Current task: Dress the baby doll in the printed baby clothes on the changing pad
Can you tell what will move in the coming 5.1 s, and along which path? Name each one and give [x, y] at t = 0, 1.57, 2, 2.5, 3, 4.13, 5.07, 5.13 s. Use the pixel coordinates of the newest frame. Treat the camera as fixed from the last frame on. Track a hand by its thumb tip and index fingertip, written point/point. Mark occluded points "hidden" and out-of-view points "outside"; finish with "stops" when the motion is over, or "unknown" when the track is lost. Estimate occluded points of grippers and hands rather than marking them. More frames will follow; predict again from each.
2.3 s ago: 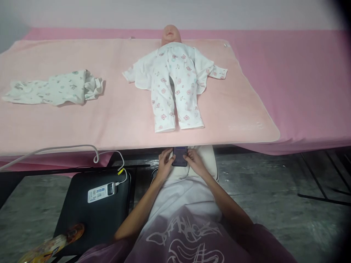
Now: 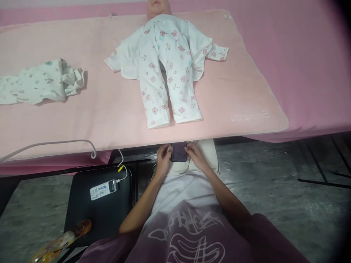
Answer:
pink-printed white baby pants: [167, 71] [167, 71] [167, 71] [167, 71] [167, 71] [169, 86] stops
left hand: [172, 148]/[171, 145] [176, 152]/[171, 145] [175, 152]/[171, 145] [173, 148]/[172, 145] [168, 149]/[170, 146] [150, 29]/[143, 36] [137, 33]/[139, 48] [140, 44]/[137, 49]
right hand: [185, 147]/[186, 150] [184, 148]/[186, 150] [181, 149]/[186, 150] [177, 156]/[186, 149] [187, 149]/[189, 148] [162, 26]/[174, 29] [179, 34]/[183, 45] [181, 43]/[185, 46]

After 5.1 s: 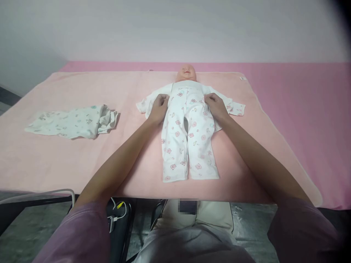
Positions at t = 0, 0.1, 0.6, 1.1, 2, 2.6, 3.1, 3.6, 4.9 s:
pink-printed white baby pants: [188, 132] [188, 132] [188, 132] [188, 132] [188, 132] [188, 144] [187, 146] [187, 137] [184, 152]
left hand: [170, 92]/[168, 99] [171, 100]/[167, 101] [167, 128]/[161, 130] [151, 117]/[145, 119] [166, 123]/[163, 116] [175, 131]/[164, 128] [166, 143]/[157, 144] [165, 132]/[170, 131] [182, 103]/[176, 104]
right hand: [204, 93]/[205, 99] [205, 99]/[208, 101] [214, 125]/[211, 123] [224, 117]/[235, 123] [207, 128]/[211, 124] [204, 137]/[214, 137] [201, 154]/[212, 154] [212, 141]/[207, 145] [183, 92]/[192, 101]

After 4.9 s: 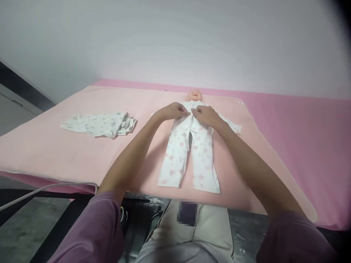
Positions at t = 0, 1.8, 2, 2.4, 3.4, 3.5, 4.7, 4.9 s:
left hand: [191, 116]/[185, 117] [194, 115]/[188, 116] [195, 115]/[189, 117] [191, 109]/[189, 106] [192, 109]/[191, 110] [193, 109]/[191, 110] [197, 104]/[191, 108] [194, 104]/[190, 108]
right hand: [192, 108]/[199, 116] [187, 113]/[196, 114] [190, 114]/[197, 114] [202, 108]/[197, 104] [195, 106]/[196, 106] [195, 106]/[196, 107] [194, 102]/[197, 108] [195, 103]/[197, 108]

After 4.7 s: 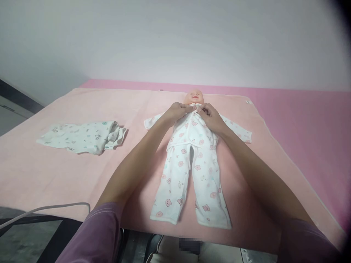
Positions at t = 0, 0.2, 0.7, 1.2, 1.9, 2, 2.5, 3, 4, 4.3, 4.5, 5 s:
dark smartphone: [189, 245] [189, 245] [189, 245] [189, 245] [189, 245] [189, 245] [189, 245] [189, 245] [189, 245] [189, 245] [189, 245] [197, 240]
left hand: [199, 108]/[191, 113] [195, 108]/[190, 114] [194, 102]/[194, 103] [195, 102]/[195, 104] [196, 105]/[194, 106] [195, 105]/[194, 105] [194, 105]/[193, 105] [194, 106]/[186, 103] [144, 115]/[137, 116] outside/[180, 261] [180, 243]/[182, 226] [186, 226]/[188, 211]
right hand: [195, 107]/[199, 113] [196, 108]/[199, 113] [198, 105]/[199, 104] [194, 101]/[201, 99] [196, 106]/[198, 103] [196, 106]/[198, 103] [196, 105]/[200, 104] [196, 106]/[202, 104] [254, 130]/[257, 126] outside [215, 245]/[211, 243] [200, 228]/[196, 217]

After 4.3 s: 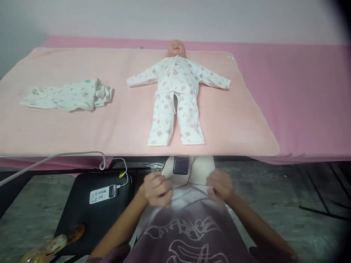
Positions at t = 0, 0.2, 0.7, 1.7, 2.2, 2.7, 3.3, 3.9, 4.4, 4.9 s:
left hand: [173, 175]/[170, 168] [171, 167]/[172, 162] [175, 159]/[177, 153] [180, 166]/[178, 151] [181, 163]/[178, 151] [177, 161]/[179, 151] stops
right hand: [206, 186]/[209, 183] [195, 165]/[194, 167] [185, 159]/[183, 156] [183, 167]/[186, 152] [181, 169]/[186, 151] [186, 167]/[185, 153] [182, 166]/[186, 151] [183, 165]/[186, 152] [186, 164]/[186, 152] [183, 169]/[187, 151]

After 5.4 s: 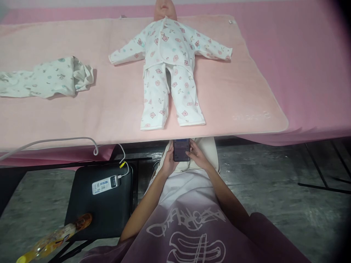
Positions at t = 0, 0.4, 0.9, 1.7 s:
right hand: [186, 151]/[185, 137] [179, 156]/[186, 136] [184, 150]/[185, 137] [184, 153]/[185, 137]

